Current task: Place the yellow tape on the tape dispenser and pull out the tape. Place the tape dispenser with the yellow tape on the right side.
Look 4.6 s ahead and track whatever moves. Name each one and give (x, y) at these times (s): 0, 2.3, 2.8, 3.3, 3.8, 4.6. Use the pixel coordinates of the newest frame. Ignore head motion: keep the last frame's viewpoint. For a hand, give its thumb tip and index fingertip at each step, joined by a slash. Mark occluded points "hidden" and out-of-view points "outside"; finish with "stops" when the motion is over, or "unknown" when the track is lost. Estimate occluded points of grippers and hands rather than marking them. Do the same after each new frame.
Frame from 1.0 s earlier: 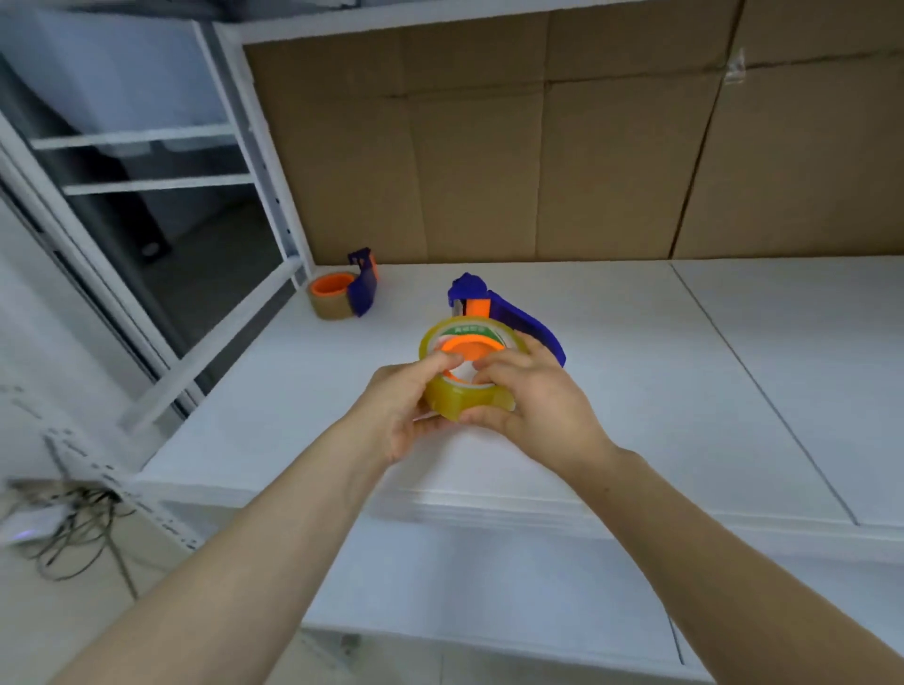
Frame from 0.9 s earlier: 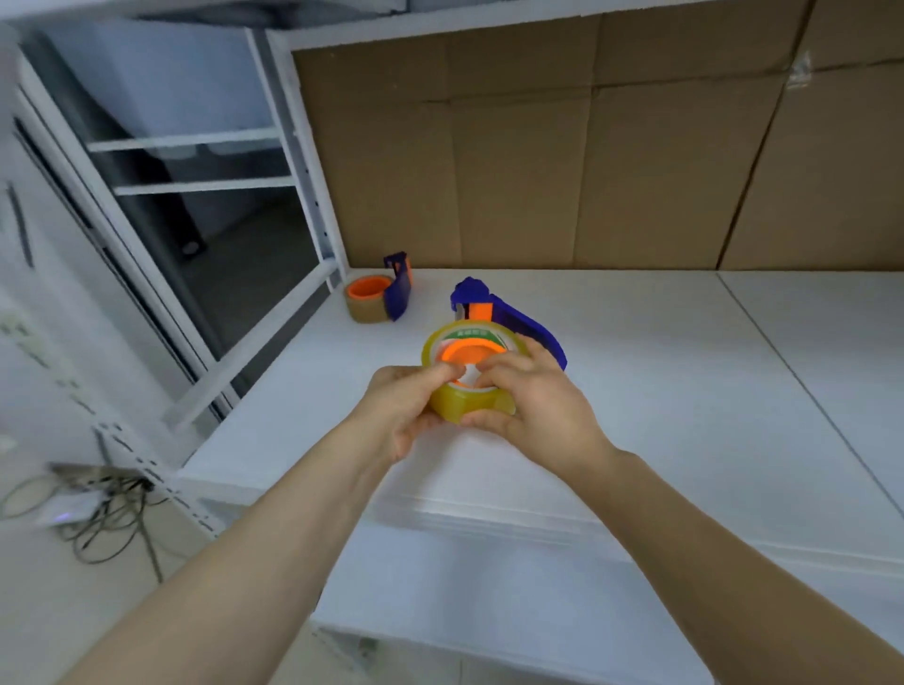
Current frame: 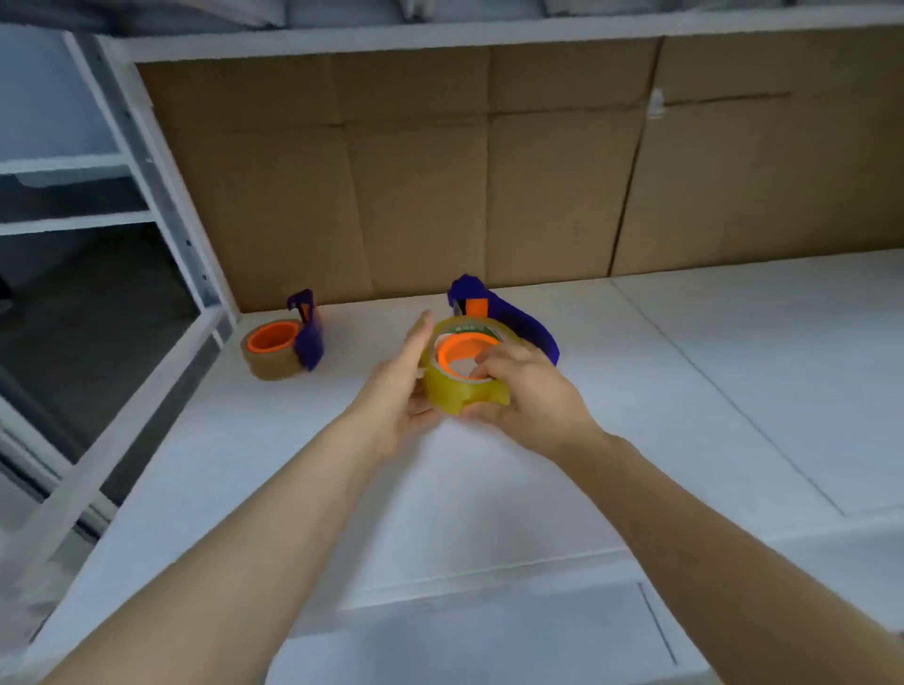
blue tape dispenser with yellowish tape roll: (477, 350) outside outside outside stops
left hand: (443, 317)/(453, 358) outside outside outside (800, 562)/(707, 522) (282, 475)/(251, 466)
right hand: (460, 405)/(467, 370) outside outside outside (810, 511)/(737, 457) (326, 397)/(312, 373)

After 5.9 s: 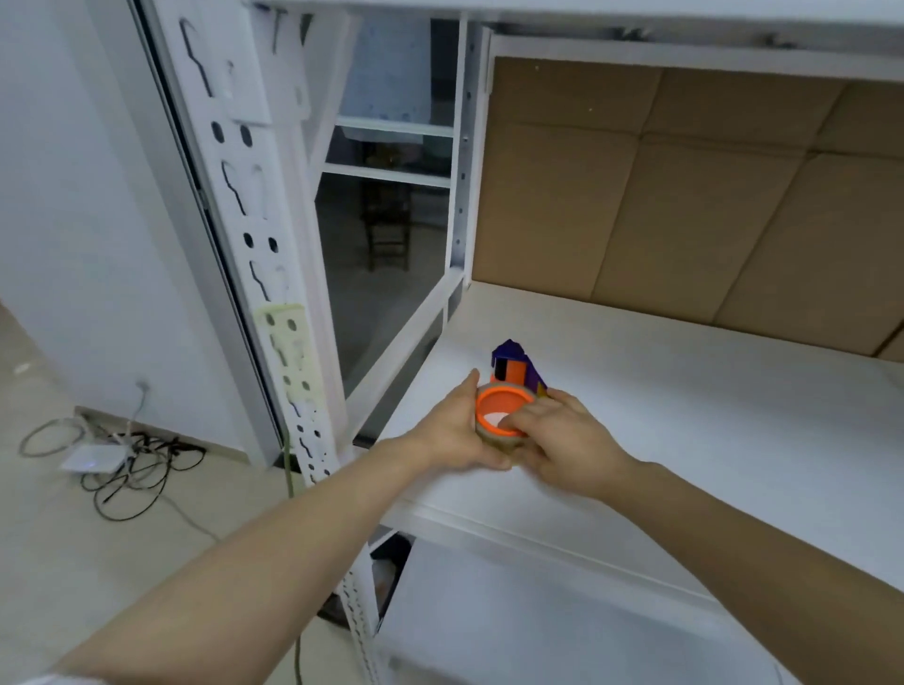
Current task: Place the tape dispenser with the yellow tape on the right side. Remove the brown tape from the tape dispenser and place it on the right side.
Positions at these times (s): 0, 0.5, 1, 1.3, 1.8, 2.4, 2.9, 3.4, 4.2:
blue and orange tape dispenser: (513, 381) (531, 398) (527, 395) (518, 419) stops
brown tape roll: (503, 415) (505, 417) (511, 409) (532, 350) (686, 370) outside outside outside outside
left hand: (508, 463)/(472, 369) (541, 466)/(498, 398) (541, 451)/(488, 356) (571, 356)/(498, 307) (701, 336)/(676, 370) outside outside outside outside
right hand: (504, 446)/(496, 428) (576, 397)/(556, 379) (583, 422)/(571, 396) (565, 384)/(566, 371) (731, 389)/(712, 383) outside outside outside outside

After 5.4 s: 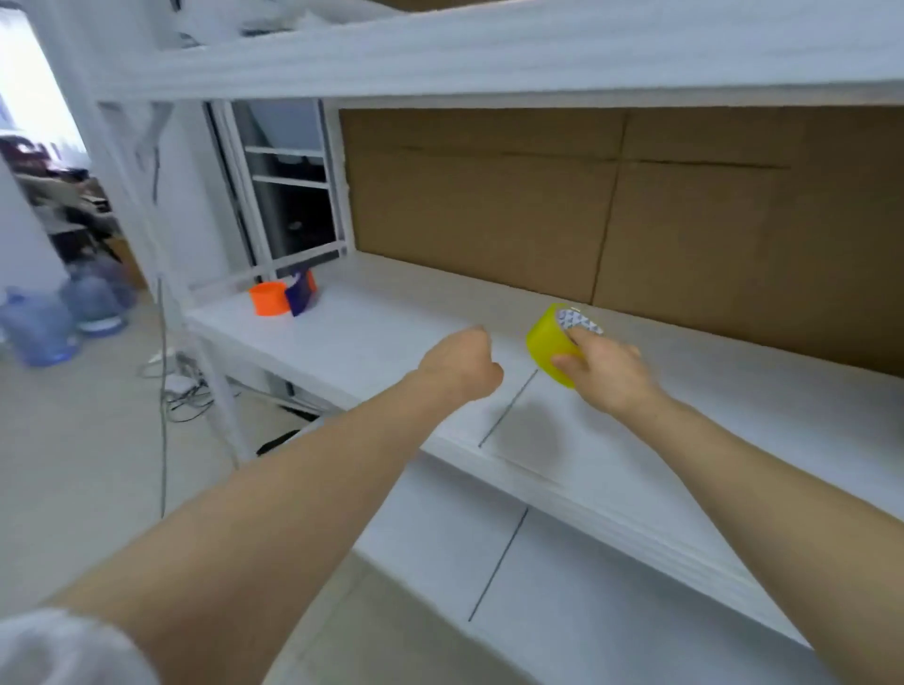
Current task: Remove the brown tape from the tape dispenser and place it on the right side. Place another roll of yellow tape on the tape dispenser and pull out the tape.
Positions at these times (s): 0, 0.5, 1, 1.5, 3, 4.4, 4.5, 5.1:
blue and orange tape dispenser: (285, 295) (285, 295) (285, 295) (285, 295) (274, 293) (285, 282) (287, 282) (272, 334)
yellow tape roll: (562, 343) (312, 331) (240, 270) (254, 264) (263, 310) (278, 312) stops
left hand: (488, 361)/(478, 337) (226, 368)/(225, 357) (152, 308)/(151, 293) (206, 300)/(213, 293) (216, 274)/(215, 296) (233, 281)/(238, 287) (235, 277)/(248, 286) (229, 279)/(253, 287)
right hand: (557, 352)/(566, 337) (289, 340)/(294, 333) (219, 270)/(223, 264) (212, 253)/(228, 249) (201, 310)/(252, 280) (240, 279)/(246, 289) (233, 294)/(245, 288) (248, 293)/(264, 286)

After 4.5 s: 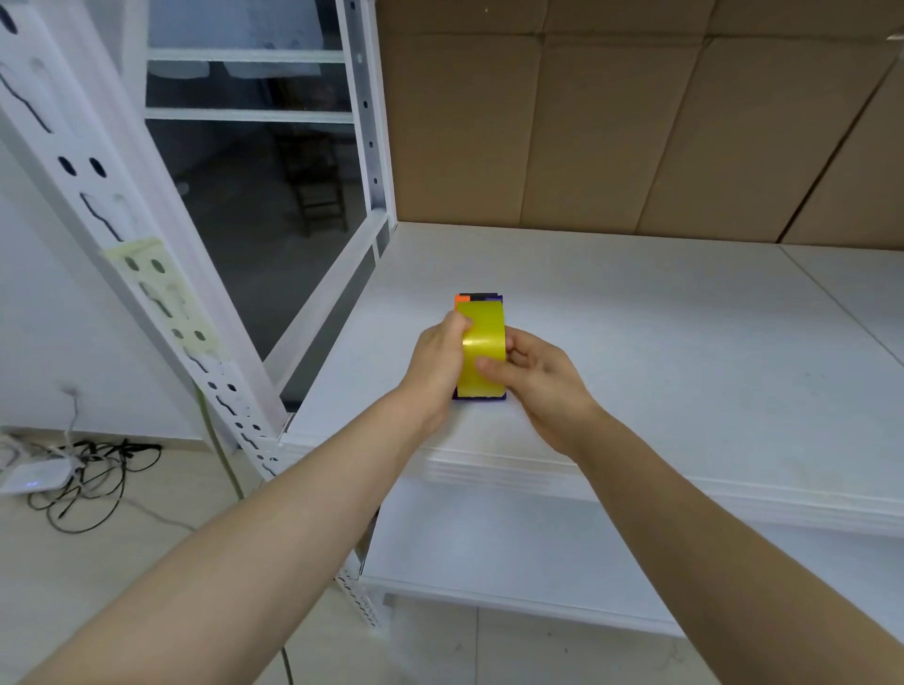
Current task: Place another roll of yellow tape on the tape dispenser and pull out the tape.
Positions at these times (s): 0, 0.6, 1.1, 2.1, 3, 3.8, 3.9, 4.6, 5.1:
blue and orange tape dispenser: (479, 299) (486, 393) (487, 394) (483, 398) (483, 397) (484, 399) (482, 398) (527, 365) (528, 360)
yellow tape roll: (480, 349) (488, 348) (487, 348) (482, 352) (485, 350) (488, 353) (488, 352) (498, 371) (498, 376)
left hand: (465, 324)/(490, 334) (485, 333)/(504, 334) (491, 346)/(511, 335) (482, 322)/(498, 336) (481, 345)/(503, 328) (508, 338)/(513, 331) (520, 348)/(514, 331) (508, 356)/(513, 353) (508, 352)/(508, 365)
right hand: (480, 357)/(474, 338) (502, 348)/(496, 323) (500, 368)/(495, 323) (491, 345)/(490, 325) (497, 334)/(512, 297) (515, 314)/(501, 305) (511, 311)/(501, 303) (540, 309)/(540, 313) (521, 328)/(531, 337)

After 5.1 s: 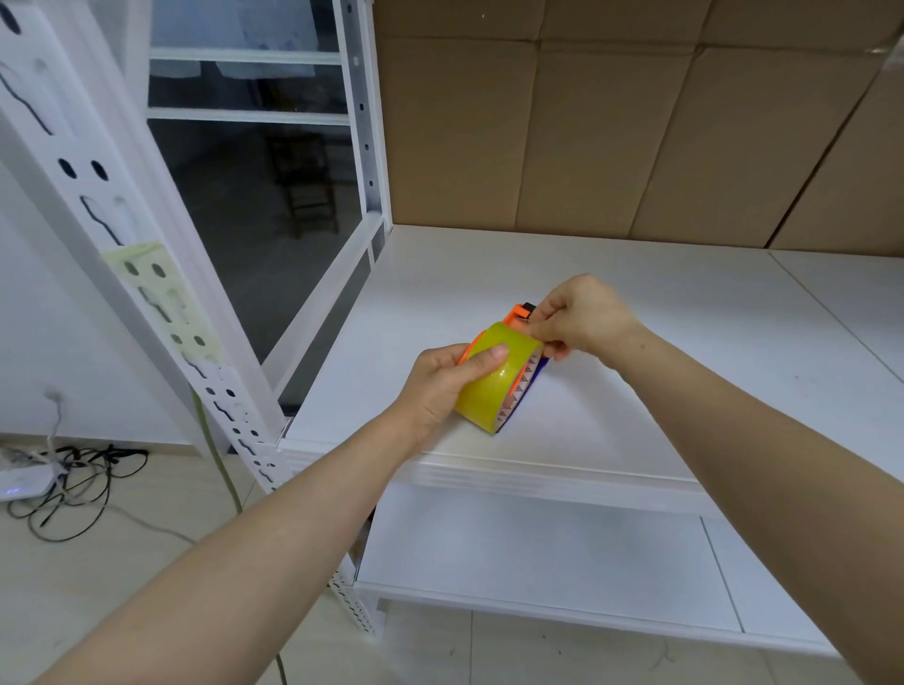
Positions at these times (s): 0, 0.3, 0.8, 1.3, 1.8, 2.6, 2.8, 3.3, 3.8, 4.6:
blue and orange tape dispenser: (528, 360) (537, 362) (535, 359) (532, 362) (528, 384) stops
yellow tape roll: (500, 377) (504, 377) (499, 374) (487, 382) (483, 392) (477, 402) stops
left hand: (510, 353)/(509, 366) (519, 372)/(517, 362) (513, 357)/(510, 365) (496, 337)/(495, 366) (505, 325)/(487, 309) (543, 370)/(527, 373) (542, 368)/(532, 370) (546, 364)/(528, 373) (540, 361)/(538, 372) (543, 366)/(523, 383)
right hand: (521, 329)/(530, 337) (527, 320)/(543, 332) (537, 301)/(546, 313) (524, 314)/(552, 326) (515, 348)/(545, 353) (538, 360)/(549, 361) (544, 364)/(552, 364) (532, 355)/(554, 348) (524, 341)/(542, 361) (542, 356)/(540, 357)

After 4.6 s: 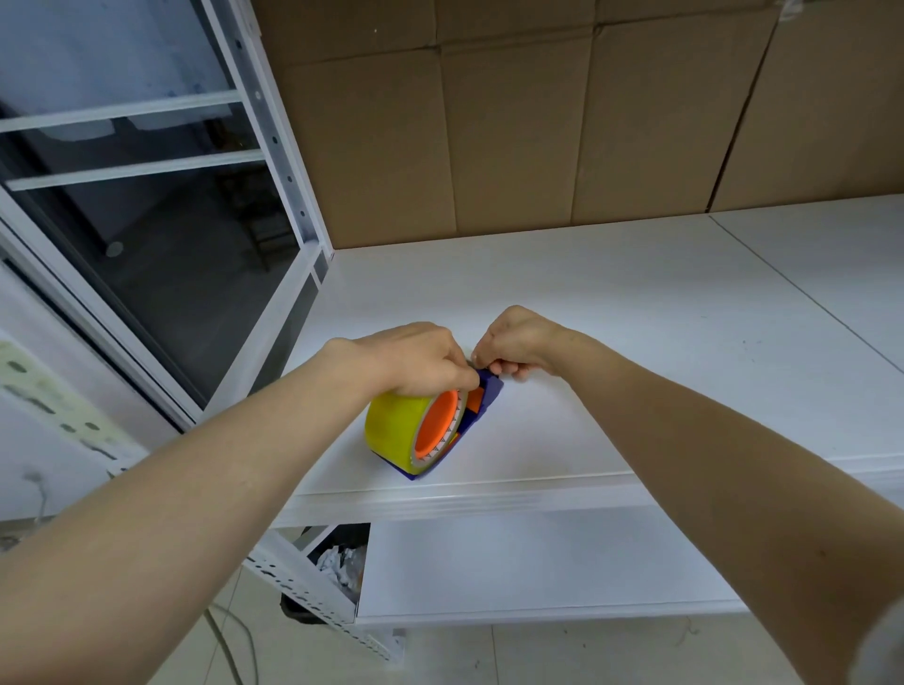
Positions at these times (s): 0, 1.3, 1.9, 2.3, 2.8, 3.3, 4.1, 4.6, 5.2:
blue and orange tape dispenser: (476, 400) (464, 341) (424, 336) (430, 334) (428, 334) (428, 336) (431, 336) stops
yellow tape roll: (415, 427) (426, 392) (422, 403) stops
left hand: (477, 380)/(462, 400) (435, 350)/(438, 368) (413, 356)/(430, 380) (417, 340)/(442, 379) (421, 349)/(436, 381) (421, 363)/(435, 382) stops
right hand: (483, 366)/(481, 368) (484, 292)/(494, 311) (430, 258)/(445, 268) (440, 253)/(453, 261) (438, 234)/(448, 249) (440, 276)/(453, 281) (411, 271)/(418, 294) (446, 282)/(429, 281) (439, 290)/(424, 269)

